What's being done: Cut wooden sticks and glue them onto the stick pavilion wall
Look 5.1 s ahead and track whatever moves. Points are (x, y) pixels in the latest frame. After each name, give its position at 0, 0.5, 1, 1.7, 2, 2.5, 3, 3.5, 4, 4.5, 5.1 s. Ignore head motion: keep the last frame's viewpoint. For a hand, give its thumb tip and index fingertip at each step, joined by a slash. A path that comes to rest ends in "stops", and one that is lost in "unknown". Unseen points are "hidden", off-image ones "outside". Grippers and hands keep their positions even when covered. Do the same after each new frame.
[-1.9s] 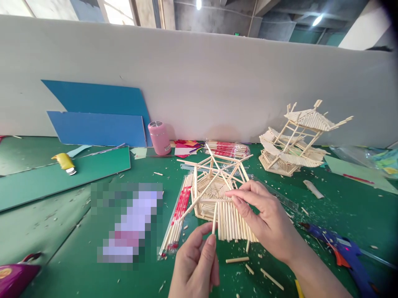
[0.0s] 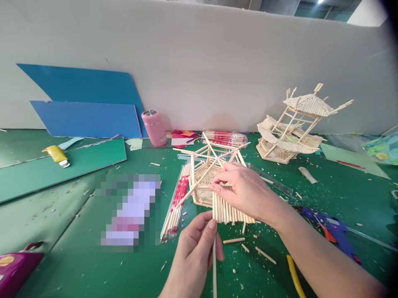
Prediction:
left hand: (218, 217)/(223, 216) (214, 217)/(222, 219) (218, 219)/(223, 227) (219, 218)/(224, 223) (218, 217)/(224, 223) (218, 217)/(223, 225) (218, 221)/(224, 230) (218, 220)/(223, 231) (217, 220)/(224, 228) (219, 219)/(224, 230) (217, 221)/(223, 226)
right hand: (215, 183)/(215, 190) (215, 184)/(215, 191) (216, 180)/(223, 195) (213, 185)/(215, 190) (212, 188)/(215, 191) (218, 194)/(207, 203) (218, 195)/(216, 204) (222, 181)/(210, 182) (221, 184)/(213, 191) (220, 184)/(210, 187) (215, 188)/(218, 191)

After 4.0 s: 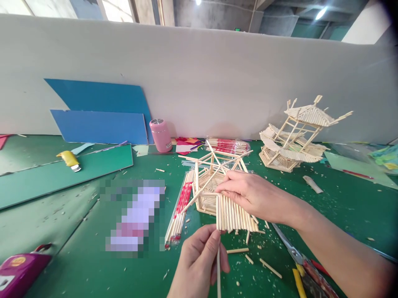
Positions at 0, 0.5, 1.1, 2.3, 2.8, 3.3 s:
long wooden stick: (218, 248) (218, 247) (219, 253) hidden (235, 282) (235, 279)
red and yellow handled scissors: (306, 269) (306, 269) (306, 269) (319, 283) outside outside
right hand: (225, 191)/(218, 197) (224, 190)/(214, 194) (219, 195)/(222, 197) outside/(328, 280) outside/(332, 282) outside/(291, 293)

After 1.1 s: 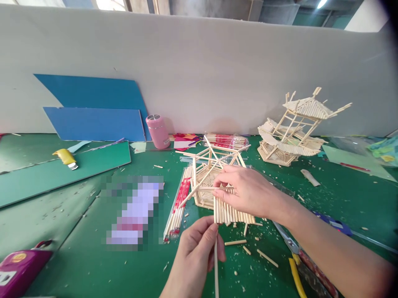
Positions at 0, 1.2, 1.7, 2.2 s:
long wooden stick: (216, 245) hidden (232, 272) (232, 270)
red and yellow handled scissors: (300, 261) (313, 271) (336, 284) outside
right hand: (216, 189)/(219, 192) (328, 290)/(322, 267) outside/(325, 270) outside/(286, 281)

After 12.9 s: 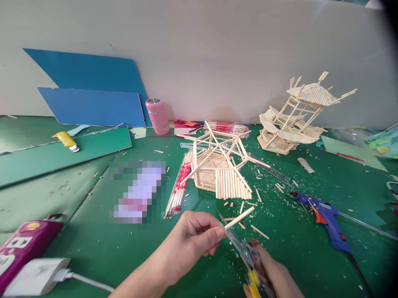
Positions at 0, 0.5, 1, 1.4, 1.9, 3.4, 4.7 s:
long wooden stick: (218, 231) (220, 233) (219, 230) (220, 235) (197, 234) (179, 240) (209, 233)
red and yellow handled scissors: hidden hidden (252, 266) (252, 266) (271, 249) (263, 240) (263, 240)
left hand: (227, 229)/(225, 250) (228, 230)/(227, 251) (227, 229)/(226, 248) (227, 233)/(227, 247) (214, 226)/(218, 240) (213, 225)/(214, 240) (204, 202)/(203, 183)

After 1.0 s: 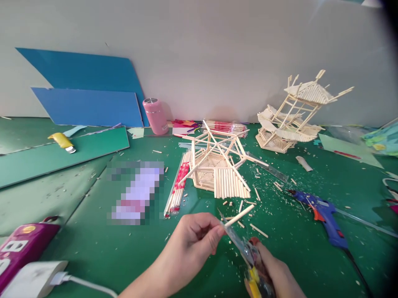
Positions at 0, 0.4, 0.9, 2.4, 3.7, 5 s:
long wooden stick: (218, 230) (218, 235) (196, 235) (177, 240) (208, 233) (208, 233)
red and yellow handled scissors: (251, 265) (251, 265) (270, 248) (262, 239) stops
left hand: (225, 229)/(225, 248) (226, 232)/(226, 246) (213, 226)/(217, 240) (212, 225)/(213, 240) (202, 202)/(201, 183) (238, 222)/(243, 228)
right hand: (248, 279)/(242, 249) (244, 280)/(240, 254) (276, 261)/(275, 238) unknown

